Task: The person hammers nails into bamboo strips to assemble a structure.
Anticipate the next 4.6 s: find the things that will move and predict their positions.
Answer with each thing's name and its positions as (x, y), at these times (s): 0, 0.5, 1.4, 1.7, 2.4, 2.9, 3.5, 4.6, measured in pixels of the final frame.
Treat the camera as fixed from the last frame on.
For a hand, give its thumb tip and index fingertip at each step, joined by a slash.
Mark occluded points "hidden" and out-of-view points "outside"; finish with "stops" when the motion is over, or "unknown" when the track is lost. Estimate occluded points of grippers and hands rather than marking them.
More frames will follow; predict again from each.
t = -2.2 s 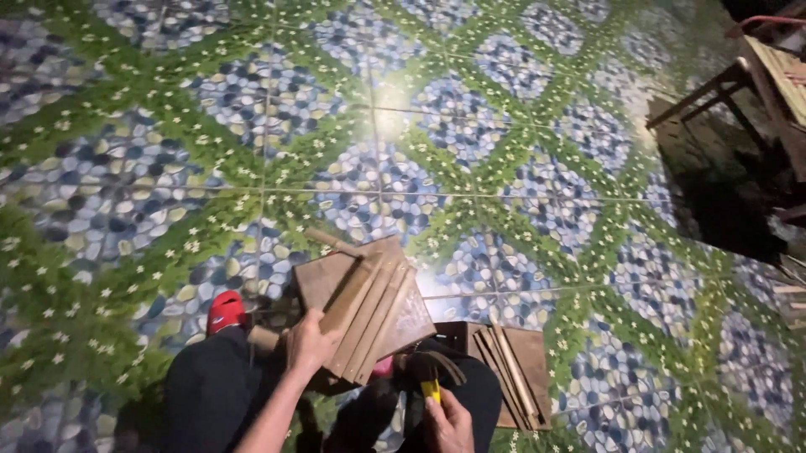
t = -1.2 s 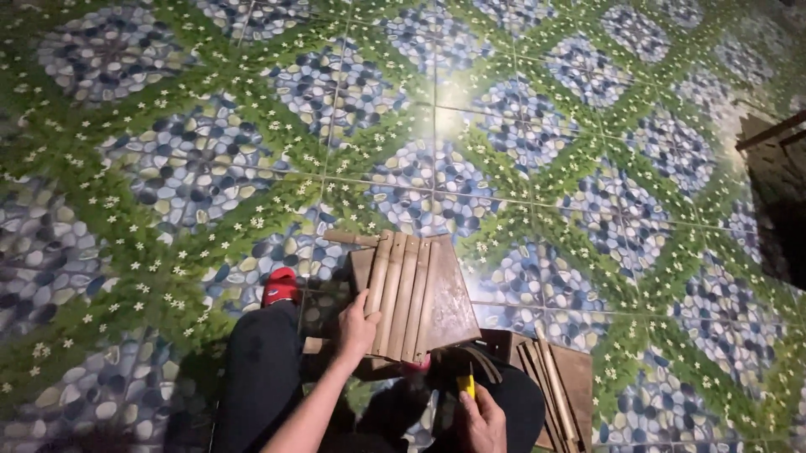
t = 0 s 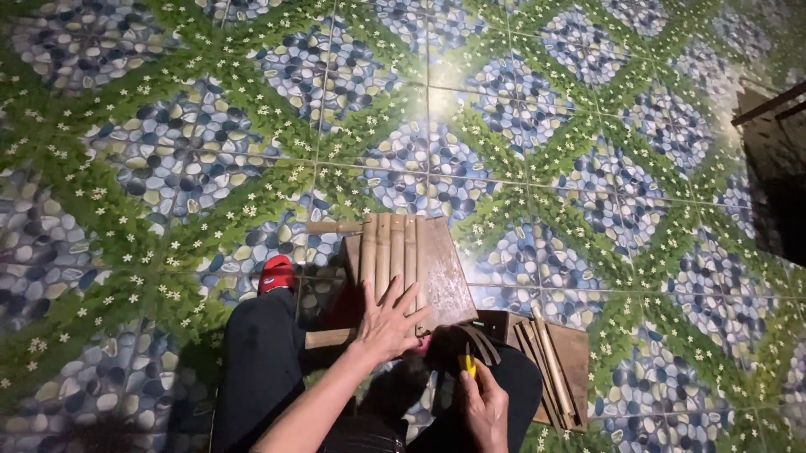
yellow-handled claw hammer: (465, 352) (450, 336) (447, 327) (447, 326) (440, 326) (442, 326) stops
left hand: (420, 343)/(431, 308) (385, 321)/(423, 288) (394, 326)/(418, 285) (394, 325)/(418, 284) (398, 333)/(421, 291) (403, 319)/(425, 284) (418, 304)/(426, 275) (420, 306)/(426, 272)
right hand: (467, 373)/(470, 363) (451, 359)/(448, 358) (448, 347)/(446, 334) (447, 345)/(447, 333) (440, 344)/(435, 322) (438, 343)/(442, 344) (441, 341)/(445, 341) (443, 342)/(447, 321)

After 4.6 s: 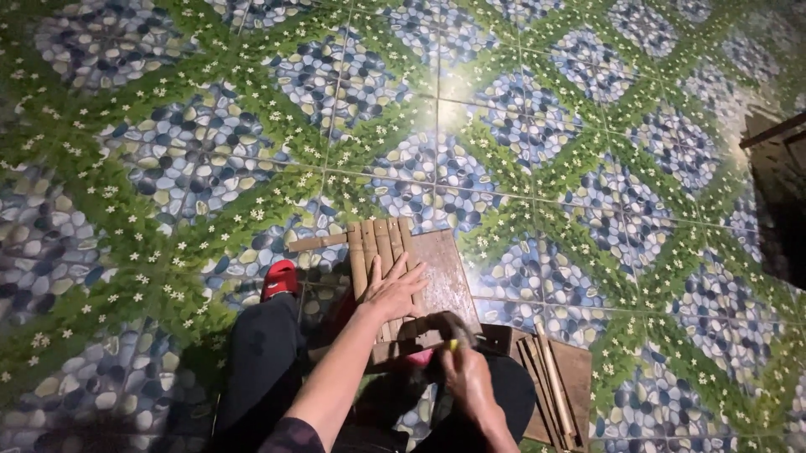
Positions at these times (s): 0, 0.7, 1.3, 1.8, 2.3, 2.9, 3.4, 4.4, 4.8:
yellow-handled claw hammer: (451, 337) (442, 338) (456, 328) (448, 331) (460, 324) (450, 331) (460, 328) (449, 334) (451, 329)
left hand: (425, 315)/(431, 280) (423, 316)/(430, 279) (411, 311)/(429, 278) (420, 316)/(428, 278) (410, 308)/(429, 278) (423, 314)/(428, 278) (413, 312)/(428, 277) (398, 306)/(429, 273) (410, 311)/(427, 286)
right hand: (446, 351)/(451, 330) (437, 350)/(440, 325) (446, 337)/(439, 348) (440, 341)/(451, 360) (451, 334)/(455, 354) (442, 340)/(441, 353) (452, 339)/(459, 357) (445, 349)/(443, 336) (444, 341)/(457, 362)

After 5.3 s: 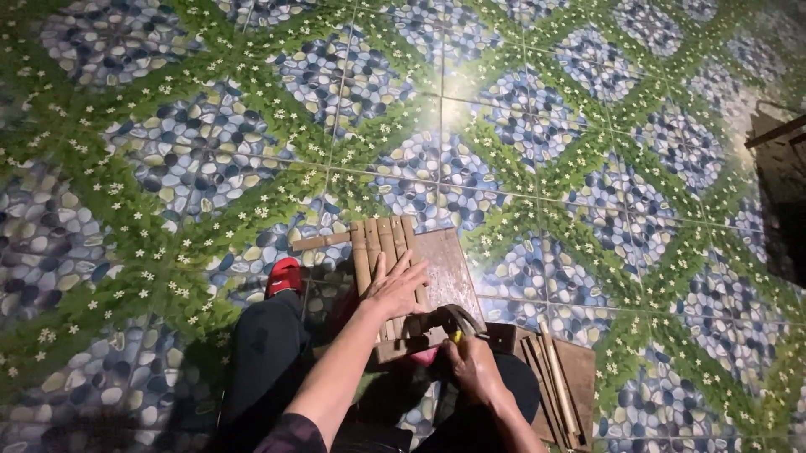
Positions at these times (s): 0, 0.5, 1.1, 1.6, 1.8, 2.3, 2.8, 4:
bamboo slat panel: (387, 276) (385, 276) (386, 277) (385, 276) (386, 277) (386, 278) (385, 278) (404, 286)
yellow-handled claw hammer: (453, 327) (463, 325) (456, 326) (457, 329) (459, 328) (476, 336) (476, 350) (505, 342)
left hand: (424, 315)/(431, 288) (421, 313)/(429, 289) (423, 313)/(429, 290) (427, 317)/(428, 291) (425, 315)/(428, 290) (423, 315)/(431, 277) (372, 271)/(353, 262) (427, 306)/(424, 311)
right hand: (446, 342)/(457, 360) (455, 337)/(450, 351) (449, 338)/(450, 352) (448, 342)/(445, 349) (451, 340)/(467, 361) (466, 346)/(471, 360) (465, 357)/(476, 382) (497, 346)/(502, 368)

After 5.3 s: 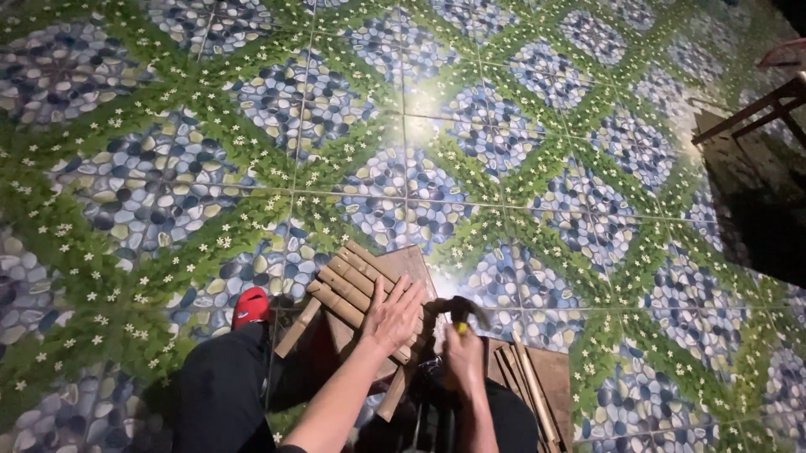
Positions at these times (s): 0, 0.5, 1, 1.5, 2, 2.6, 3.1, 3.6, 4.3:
yellow-handled claw hammer: (460, 318) (456, 311) (466, 307) (452, 310) (463, 299) (454, 302) (465, 294) (458, 301) (468, 296)
right hand: (446, 325)/(446, 340) (449, 322)/(451, 339) (456, 316)/(464, 336) (446, 319)/(455, 336) (455, 308)/(459, 323) (444, 319)/(449, 325) (455, 306)/(458, 318) (452, 312)/(456, 327) (456, 303)/(469, 314)

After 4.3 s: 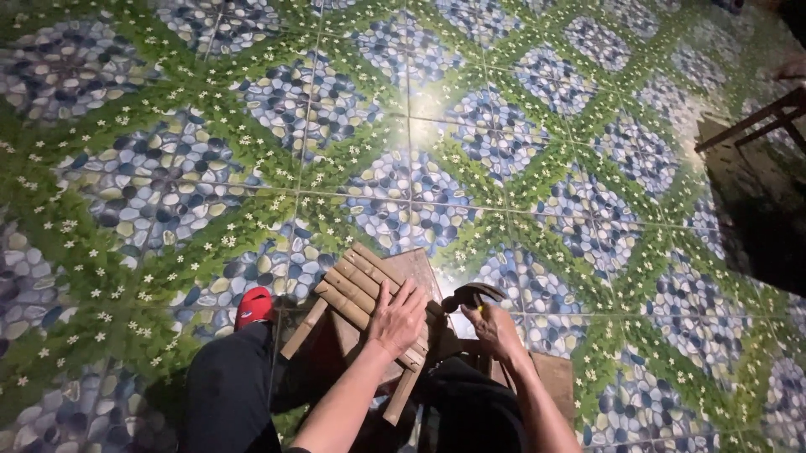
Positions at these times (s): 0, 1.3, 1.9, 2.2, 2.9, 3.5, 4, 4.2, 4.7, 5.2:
right hand: (463, 309)/(475, 320) (458, 313)/(457, 294) (463, 309)/(471, 328) (470, 310)/(480, 325) (473, 307)/(479, 324) (459, 310)/(471, 333) (459, 311)/(460, 320) (468, 308)/(467, 301) (458, 320)/(469, 336) (468, 328)/(473, 347)

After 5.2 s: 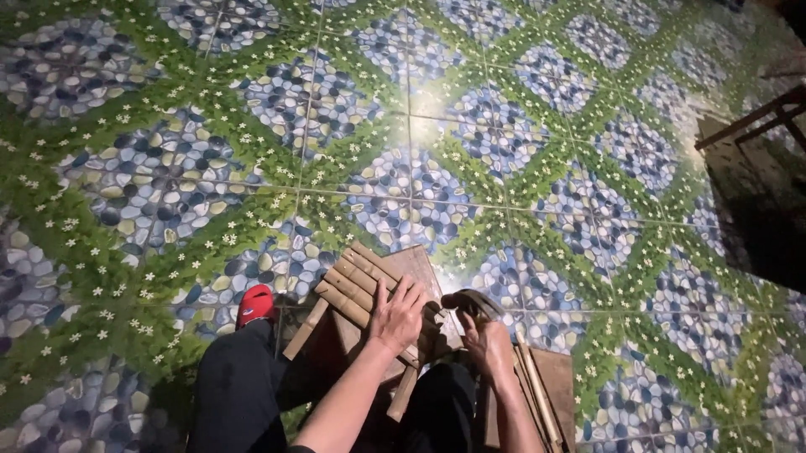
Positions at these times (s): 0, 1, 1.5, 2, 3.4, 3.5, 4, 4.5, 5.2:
right hand: (467, 324)/(472, 343) (465, 307)/(476, 333) (455, 309)/(469, 329) (465, 304)/(473, 325) (473, 313)/(480, 347) (474, 314)/(471, 342) (461, 315)/(472, 347) (473, 311)/(481, 346) (476, 309)/(481, 338)

